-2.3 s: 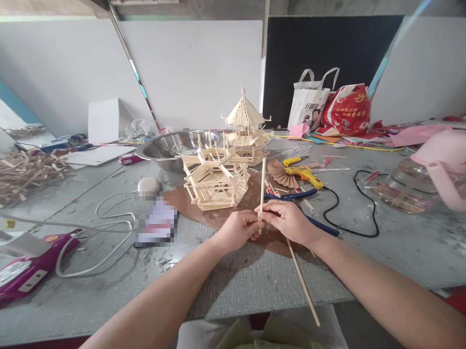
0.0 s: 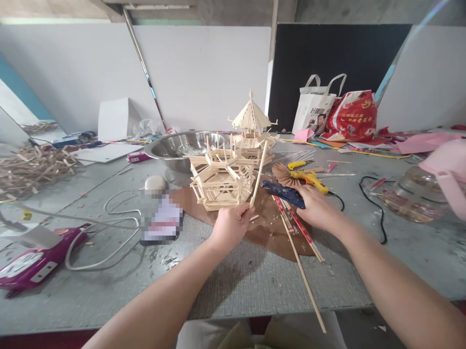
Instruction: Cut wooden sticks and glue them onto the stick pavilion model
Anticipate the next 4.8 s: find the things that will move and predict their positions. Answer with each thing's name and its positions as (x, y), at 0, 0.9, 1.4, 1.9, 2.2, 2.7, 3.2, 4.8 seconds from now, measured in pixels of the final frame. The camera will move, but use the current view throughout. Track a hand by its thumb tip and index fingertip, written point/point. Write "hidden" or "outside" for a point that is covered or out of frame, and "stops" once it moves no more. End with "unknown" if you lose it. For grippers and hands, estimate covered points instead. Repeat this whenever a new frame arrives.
blue-handled cutters: (290, 196) (276, 205) (275, 205) (275, 207) (280, 209) (277, 213) hidden (308, 196)
wooden stick: (258, 177) (270, 182) (270, 181) (269, 182) (264, 188) (262, 205) hidden (258, 187)
bunch of short stick pieces: (251, 205) hidden hidden hidden (256, 212) (256, 227) (257, 220) (251, 214)
left hand: (251, 210)/(243, 225) (247, 211)/(249, 218) (249, 214)/(252, 217) (252, 215)/(253, 223) (254, 218)/(253, 229) (259, 222)/(257, 236) (259, 220)/(255, 235) (254, 213)/(254, 222)
right hand: (298, 205)/(289, 187) (287, 216)/(277, 196) (282, 216)/(277, 200) (283, 216)/(280, 205) (274, 214)/(283, 215) (274, 202)/(287, 221) unknown

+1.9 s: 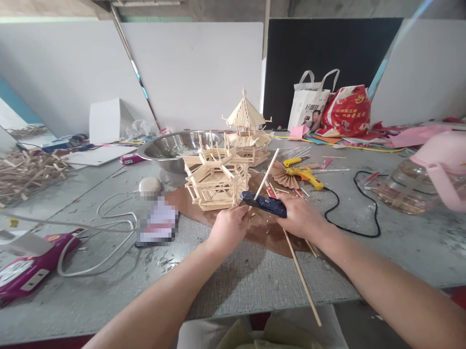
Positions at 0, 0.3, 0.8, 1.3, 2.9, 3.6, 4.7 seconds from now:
blue-handled cutters: (269, 206) (273, 207) (270, 211) hidden (299, 193) stops
wooden stick: (264, 180) (259, 187) (258, 204) hidden (255, 185) (258, 206) (257, 207)
bunch of short stick pieces: hidden (251, 211) (252, 226) (253, 219) (247, 213) (251, 214) (254, 215)
left hand: (248, 214)/(249, 222) (250, 217)/(250, 228) (255, 221)/(254, 235) (255, 219)/(252, 234) (250, 212)/(250, 221) (255, 216)/(258, 219) (257, 219)/(254, 228)
right hand: (278, 214)/(275, 203) (270, 212)/(279, 213) (270, 200)/(283, 218) unknown

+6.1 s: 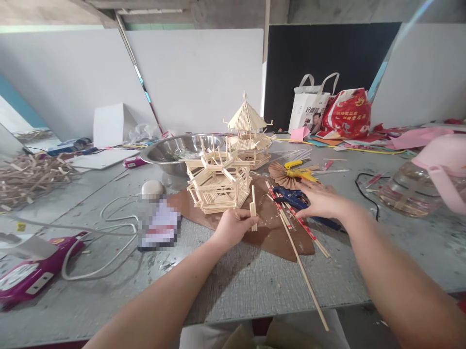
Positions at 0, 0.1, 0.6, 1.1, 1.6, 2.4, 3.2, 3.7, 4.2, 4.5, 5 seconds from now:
blue-handled cutters: (299, 201) (298, 201) (292, 190) (280, 195) (268, 204) (266, 204) (283, 224) (283, 224) (287, 219) (293, 191) (293, 191)
wooden stick: (254, 206) (252, 204) (250, 197) (247, 195) (249, 195) (250, 195) (261, 213) (261, 214) hidden hidden hidden
bunch of short stick pieces: (253, 216) (251, 215) (247, 207) (243, 205) hidden hidden (255, 223) (255, 222) (252, 215) (247, 212) (249, 214)
left hand: (259, 219)/(260, 224) (257, 218)/(258, 224) (249, 214)/(244, 228) (242, 210)/(238, 224) (241, 210)/(241, 219) (244, 213)/(244, 221) (254, 226)/(255, 236) (254, 226)/(253, 238) (249, 222)/(247, 234) (242, 218)/(239, 226) (244, 218)/(241, 225)
right hand: (295, 215)/(292, 182) (302, 217)/(298, 187) (302, 201)/(298, 195) (288, 205)/(278, 190) (280, 215)/(268, 194) (274, 213)/(271, 198) (276, 213)/(286, 231) (274, 213)/(285, 231) (280, 204)/(285, 222) (287, 197)/(298, 192) (290, 197)/(302, 189)

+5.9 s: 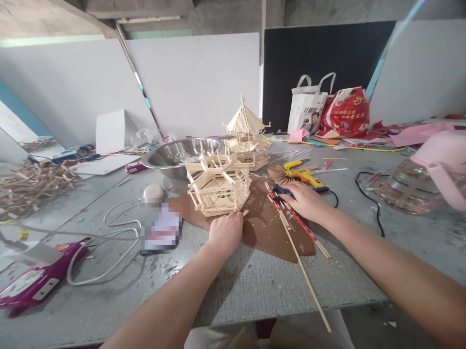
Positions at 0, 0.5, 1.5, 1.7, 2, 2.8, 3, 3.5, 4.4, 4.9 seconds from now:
unfinished stick pavilion model: (218, 185) (218, 185) (216, 184) (208, 187) stops
bunch of short stick pieces: (245, 213) (247, 218) (254, 224) (253, 224) (251, 225) (243, 208) (240, 207) (244, 214) stops
left hand: (237, 222)/(237, 224) (245, 222)/(237, 225) (246, 227)/(242, 231) (241, 231)/(243, 235) (246, 228)/(243, 231) (251, 208)/(249, 218) (249, 207)/(245, 219) (259, 216)/(247, 227) (253, 212)/(257, 226) (250, 224)/(245, 229)
right hand: (282, 195)/(281, 190) (244, 196)/(247, 197) (240, 203)/(241, 208) (233, 213)/(234, 219) (242, 210)/(244, 215) (251, 218)/(251, 227) (250, 204)/(253, 211) (242, 176)/(242, 172) (254, 174)/(254, 179) (262, 205)/(259, 203)

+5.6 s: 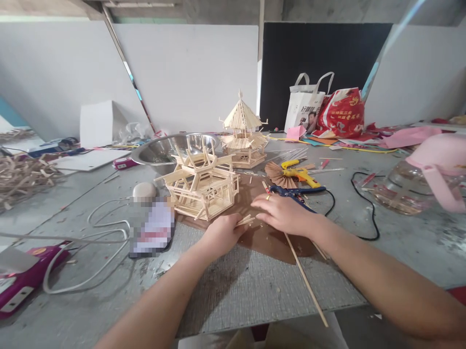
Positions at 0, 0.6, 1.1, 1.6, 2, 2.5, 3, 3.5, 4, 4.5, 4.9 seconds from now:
bunch of short stick pieces: (246, 221) (247, 223) (253, 219) (251, 217) (248, 215) (247, 210) (247, 213) (250, 214) (252, 219) (255, 226) (256, 226)
left hand: (248, 226)/(241, 233) (259, 225)/(256, 232) (250, 222)/(248, 219) (250, 213)/(247, 219) (249, 210)/(245, 221) (243, 213)/(241, 202) (223, 199)/(220, 216) (246, 216)/(248, 221) (239, 204)/(243, 216) (259, 248)/(258, 251) (251, 246)/(256, 250)
right hand: (259, 215)/(252, 208) (255, 222)/(245, 216) (260, 222)/(267, 229) (255, 224)/(259, 235) (250, 225)/(255, 234) (251, 219)/(257, 229) (251, 220)/(258, 231) (252, 222)/(258, 233) (256, 231)/(262, 234) (260, 233)/(266, 228) (263, 223)/(263, 223)

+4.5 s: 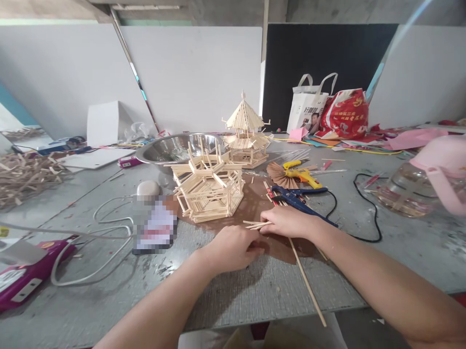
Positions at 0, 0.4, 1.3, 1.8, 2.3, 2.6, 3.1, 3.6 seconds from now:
bunch of short stick pieces: (256, 225) (256, 225) (248, 210) stops
long wooden stick: (301, 270) (301, 270) (301, 270) (301, 270) (301, 270) (300, 266) (290, 269) (290, 269)
left hand: (259, 247)/(258, 250) (252, 245)/(257, 249) (248, 232)/(252, 231) (250, 240)/(254, 236) (258, 220)/(256, 231) (260, 226)/(255, 239) (257, 223)/(255, 236) (255, 221)/(254, 231)
right hand: (261, 232)/(266, 228) (264, 223)/(263, 223) (271, 215)/(271, 218) (270, 218)/(268, 222) (278, 209)/(287, 211) (275, 227)/(284, 225) (286, 204)/(286, 209) (287, 207)/(286, 208)

